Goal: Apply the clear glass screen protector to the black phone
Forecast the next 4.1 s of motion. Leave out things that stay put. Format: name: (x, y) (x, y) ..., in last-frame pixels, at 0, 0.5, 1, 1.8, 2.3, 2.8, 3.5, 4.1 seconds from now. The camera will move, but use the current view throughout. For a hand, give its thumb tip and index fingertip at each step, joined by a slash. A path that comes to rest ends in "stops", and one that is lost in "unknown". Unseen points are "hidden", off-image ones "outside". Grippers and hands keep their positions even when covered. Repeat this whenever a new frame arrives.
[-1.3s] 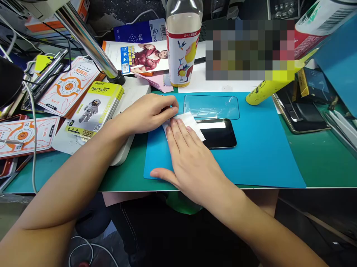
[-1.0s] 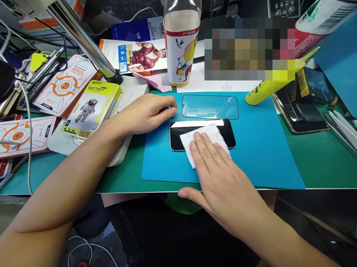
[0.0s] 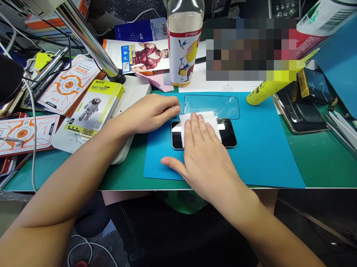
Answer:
white cleaning wipe: (200, 128) (184, 138) (224, 145) (212, 127) (181, 131) (203, 149) (220, 129) (177, 129)
right hand: (158, 158)/(187, 118) (147, 182)/(170, 134) (195, 177)/(213, 136) (170, 154)/(199, 117) (142, 166)/(165, 123) (172, 189)/(190, 144) (181, 152)/(207, 117) (141, 166)/(159, 125)

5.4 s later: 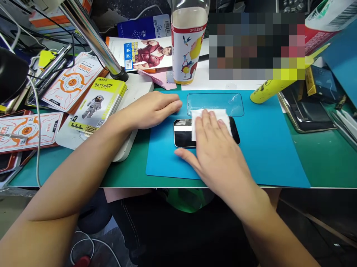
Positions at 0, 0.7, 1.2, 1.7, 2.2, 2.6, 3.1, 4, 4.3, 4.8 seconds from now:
white cleaning wipe: (211, 125) (227, 123) (188, 131) (189, 142) (228, 147) (237, 144) (188, 141) (232, 134) (231, 143) (190, 136)
right hand: (173, 149)/(197, 115) (200, 146)/(217, 114) (154, 161)/(175, 123) (155, 179)/(176, 135) (200, 179)/(216, 140) (209, 174)/(224, 135) (154, 181)/(175, 134) (204, 165)/(221, 122) (197, 182)/(217, 138) (154, 177)/(176, 131)

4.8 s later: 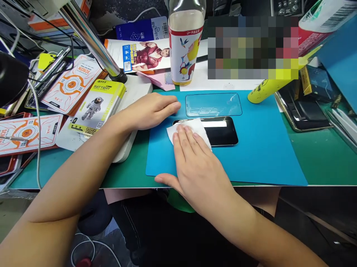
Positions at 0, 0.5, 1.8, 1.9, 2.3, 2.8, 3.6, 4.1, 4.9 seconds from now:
white cleaning wipe: (189, 136) (220, 123) (222, 130) (222, 132) (200, 128) (187, 126) (201, 128) (200, 126) (210, 137)
left hand: (181, 104)/(173, 115) (182, 105)/(173, 115) (207, 140)/(215, 135) (213, 156)/(226, 142) (215, 148)/(207, 131) (197, 137)/(199, 128) (200, 148)/(215, 132) (203, 150)/(213, 127) (215, 156)/(220, 142)
right hand: (154, 177)/(176, 131) (200, 153)/(207, 116) (239, 112)/(220, 103) (237, 107)/(218, 99) (239, 94)/(216, 98) (240, 92)/(216, 98) (237, 96)/(216, 99) (232, 101)/(215, 100) (217, 120)/(208, 117)

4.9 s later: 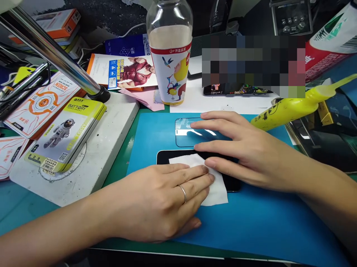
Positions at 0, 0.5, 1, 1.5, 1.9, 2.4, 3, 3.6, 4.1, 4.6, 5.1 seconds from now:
white cleaning wipe: (200, 179) (202, 180) (207, 170) (216, 168) (166, 168) (155, 171) (157, 184) (220, 174) (223, 164) (166, 162) (160, 178)
left hand: (203, 217)/(213, 189) (204, 223)/(215, 189) (215, 235)/(219, 176) (239, 226)/(230, 162) (187, 211)/(179, 162) (171, 203)/(164, 161) (177, 224)/(172, 181) (281, 248)/(238, 177) (298, 229)/(237, 157) (185, 196)/(174, 153) (172, 225)/(168, 179)
right hand: (208, 158)/(197, 150) (211, 160)/(216, 168) (225, 128)/(215, 129) (221, 138)/(204, 136) (219, 136)/(202, 132) (221, 139)/(202, 131) (221, 141)/(198, 133) (234, 150)/(199, 132) (244, 152)/(201, 132) (240, 153)/(200, 133) (247, 155)/(197, 133)

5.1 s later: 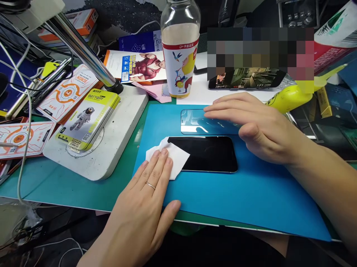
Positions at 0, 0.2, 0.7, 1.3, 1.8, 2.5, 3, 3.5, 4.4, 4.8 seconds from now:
white cleaning wipe: (167, 159) (171, 160) (209, 157) (230, 145) (191, 144) (168, 166) (219, 159) (226, 147) (165, 158) (180, 164)
left hand: (177, 197)/(175, 159) (183, 205)/(181, 165) (235, 212)/(222, 163) (280, 197)/(246, 146) (224, 179)/(199, 137) (190, 207)/(179, 165) (266, 222)/(233, 162) (271, 189)/(238, 141) (179, 197)/(173, 159) (211, 222)/(193, 168)
right hand: (241, 132)/(201, 120) (245, 132)/(202, 119) (247, 134)/(200, 119) (248, 137)/(202, 117) (249, 136)/(204, 117) (245, 135)/(200, 119) (247, 132)/(203, 117) (250, 133)/(203, 119) (244, 134)/(201, 120) (245, 133)/(201, 121)

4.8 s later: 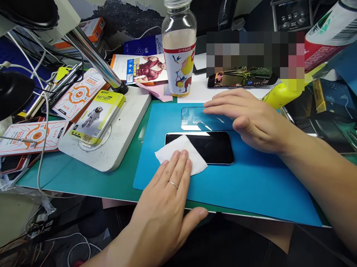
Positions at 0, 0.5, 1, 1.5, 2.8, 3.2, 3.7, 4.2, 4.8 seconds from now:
white cleaning wipe: (181, 157) (224, 154) (225, 139) (175, 141) (168, 110) (166, 108) hidden hidden (167, 112)
clear glass screen protector: (208, 119) (208, 119) (208, 119) (208, 119) (208, 119) (208, 119) (207, 116) (206, 119) (206, 107)
left hand: (209, 207)/(192, 160) (269, 216)/(234, 156) (278, 188)/(235, 136) (205, 180)/(184, 139) (162, 97)/(168, 99) (154, 104)/(165, 93) (185, 129)/(189, 103) (183, 131)/(192, 104) (188, 115)/(190, 94)
right hand: (236, 125)/(199, 117) (240, 127)/(200, 118) (242, 127)/(202, 117) (240, 127)/(202, 117) (212, 125)/(202, 103) (221, 123)/(209, 99) (216, 124)/(210, 98) (211, 128)/(204, 101) (219, 110)/(215, 112)

